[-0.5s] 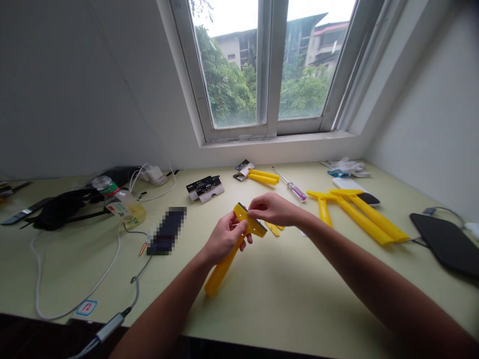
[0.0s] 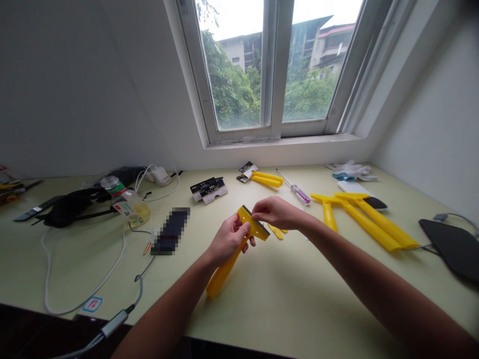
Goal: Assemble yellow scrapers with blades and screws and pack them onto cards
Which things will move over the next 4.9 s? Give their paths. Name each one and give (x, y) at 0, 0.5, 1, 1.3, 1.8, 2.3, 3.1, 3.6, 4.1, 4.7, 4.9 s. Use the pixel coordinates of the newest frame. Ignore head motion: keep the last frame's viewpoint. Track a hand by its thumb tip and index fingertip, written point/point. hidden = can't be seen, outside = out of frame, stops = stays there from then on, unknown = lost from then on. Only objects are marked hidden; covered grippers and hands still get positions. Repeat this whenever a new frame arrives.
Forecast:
yellow scraper with blade: (235, 250) (233, 250) (232, 251) (232, 251) (234, 253) (236, 253) (236, 247) (235, 241) (210, 207) (209, 219) (206, 222)
left hand: (253, 223)/(253, 223) (251, 222)/(234, 198) (250, 221)/(235, 198) (250, 221)/(237, 199) (254, 226)/(243, 202) (255, 226)/(241, 201) (251, 229)/(256, 223) (254, 236)/(262, 225) (217, 206)/(218, 194) (218, 202)/(214, 193) (218, 200)/(214, 199)
right hand: (254, 217)/(255, 222) (253, 215)/(255, 221) (249, 214)/(246, 216) (245, 220)/(243, 222) (249, 219)/(245, 209) (248, 222)/(240, 201) (251, 220)/(246, 205) (252, 215)/(248, 203) (245, 216)/(240, 216) (230, 224)/(230, 228) (234, 219)/(234, 222)

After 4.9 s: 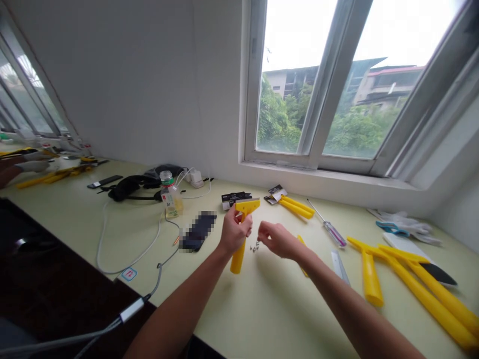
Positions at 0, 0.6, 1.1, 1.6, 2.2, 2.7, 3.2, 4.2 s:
yellow scraper with blade: (241, 231) (264, 256) (265, 263) (269, 263) (270, 266) (264, 261) stops
purple-handled screwdriver: (328, 224) (328, 224) (328, 224) (328, 224) (328, 224) (330, 225) (336, 225) (362, 227)
small metal screw: (258, 238) (289, 234) (288, 236) hidden hidden (284, 233) stops
left hand: (256, 214)/(251, 212) (282, 238)/(276, 232) (284, 242)/(279, 236) (287, 244)/(280, 239) (288, 245)/(280, 240) (281, 240)/(274, 233) stops
right hand: (262, 237)/(262, 240) (293, 239)/(291, 241) (292, 237)/(289, 239) (291, 237)/(291, 237) (292, 240)/(294, 231) (325, 224)/(335, 220) unknown

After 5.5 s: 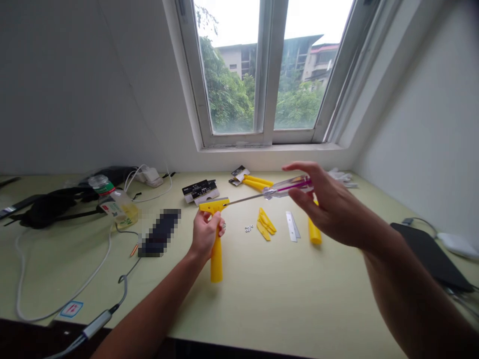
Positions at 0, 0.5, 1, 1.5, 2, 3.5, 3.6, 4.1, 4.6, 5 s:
purple-handled screwdriver: (271, 191) (268, 191) (269, 191) (273, 191) (276, 191) (278, 194) (274, 194) (272, 189) (278, 188) (304, 168)
left hand: (225, 212)/(217, 212) (223, 211)/(215, 210) (224, 210)/(216, 210) (227, 211)/(222, 210) (225, 210)/(220, 210) (219, 209)/(217, 210) stops
right hand: (289, 192)/(287, 177) (285, 192)/(284, 172) (285, 192)/(284, 169) (291, 197)/(289, 173) (292, 193)/(293, 172) (299, 195)/(301, 174) (295, 200)/(297, 174) (290, 191)/(292, 174) (299, 189)/(302, 174) (318, 159)/(330, 153)

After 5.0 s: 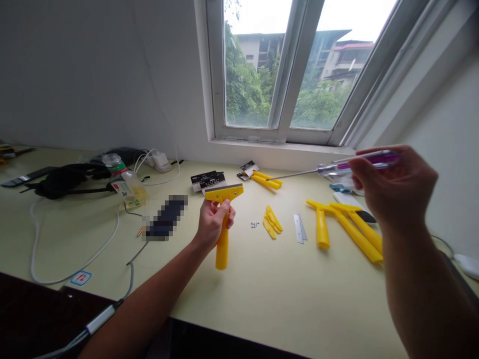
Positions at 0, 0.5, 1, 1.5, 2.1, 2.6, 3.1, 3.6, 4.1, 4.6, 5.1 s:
yellow scraper with blade: (223, 223) (228, 226) (231, 231) (234, 230) (212, 215) (223, 222) (225, 224) (227, 225) (229, 226) (229, 226) (219, 206)
purple-handled screwdriver: (329, 169) (306, 181) (287, 190) stops
small metal screw: (237, 193) (242, 198) (250, 205) hidden hidden hidden hidden hidden hidden hidden hidden
left hand: (232, 200)/(229, 200) (239, 204)/(235, 204) (243, 211)/(240, 209) (249, 222)/(249, 213) (216, 188)/(215, 194) (219, 193)/(228, 194) (229, 195)/(228, 195) (237, 201)/(235, 197) (240, 204)/(238, 199) (243, 211)/(237, 197) (230, 203)/(238, 193)
right hand: (350, 161)/(363, 156) (303, 182)/(302, 176) (276, 198)/(270, 193) (265, 208)/(265, 210) (254, 220)/(254, 225) (258, 217)/(258, 220) (259, 206)/(255, 205) (246, 206)/(245, 206) (244, 205)/(246, 193) (247, 208)/(245, 204) (250, 202)/(244, 206)

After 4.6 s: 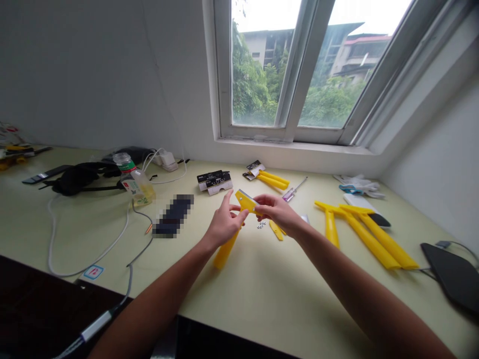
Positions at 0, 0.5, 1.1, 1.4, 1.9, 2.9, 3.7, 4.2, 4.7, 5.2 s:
yellow scraper with blade: (235, 226) (225, 205) (218, 210) (225, 215) (243, 231) (246, 241) (247, 240) (237, 225) (237, 228) (238, 232)
purple-handled screwdriver: (294, 190) (294, 190) (294, 190) (294, 190) (294, 190) (294, 190) (294, 190) (292, 192) (341, 164) (317, 180)
small metal screw: hidden hidden hidden (247, 208) (258, 205) hidden hidden (246, 199) stops
left hand: (250, 211)/(243, 197) (236, 203)/(244, 193) (231, 195)/(233, 188) (233, 193)/(234, 188) (250, 209)/(253, 204) (260, 222)/(260, 212) (264, 226)/(263, 212) (250, 211)/(247, 204) (248, 209)/(244, 203) (249, 209)/(242, 206)
right hand: (253, 208)/(251, 204) (256, 202)/(250, 206) (239, 213)/(237, 217) (249, 208)/(247, 210) (262, 206)/(259, 207) (266, 214)/(264, 211) (264, 213)/(258, 207) (293, 201)/(281, 197) (369, 156)/(383, 133) (347, 165)/(355, 160)

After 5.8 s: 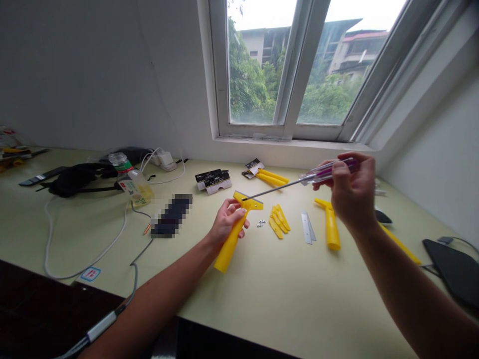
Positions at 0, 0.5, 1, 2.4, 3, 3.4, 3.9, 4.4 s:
yellow scraper with blade: (236, 229) (236, 230) (232, 225) (230, 224) (228, 221) stops
purple-handled screwdriver: (308, 178) (308, 177) (308, 187) hidden (293, 182) (293, 184) (288, 184) (303, 179)
small metal screw: (243, 200) (243, 200) (239, 195) (234, 194) (230, 190) stops
left hand: (248, 209)/(241, 204) (247, 209)/(241, 205) (244, 205)/(236, 200) (240, 202)/(234, 198) (237, 199)/(230, 195) (238, 200)/(229, 191) stops
right hand: (335, 162)/(342, 158) (333, 161)/(341, 157) (337, 174)/(341, 180) unknown

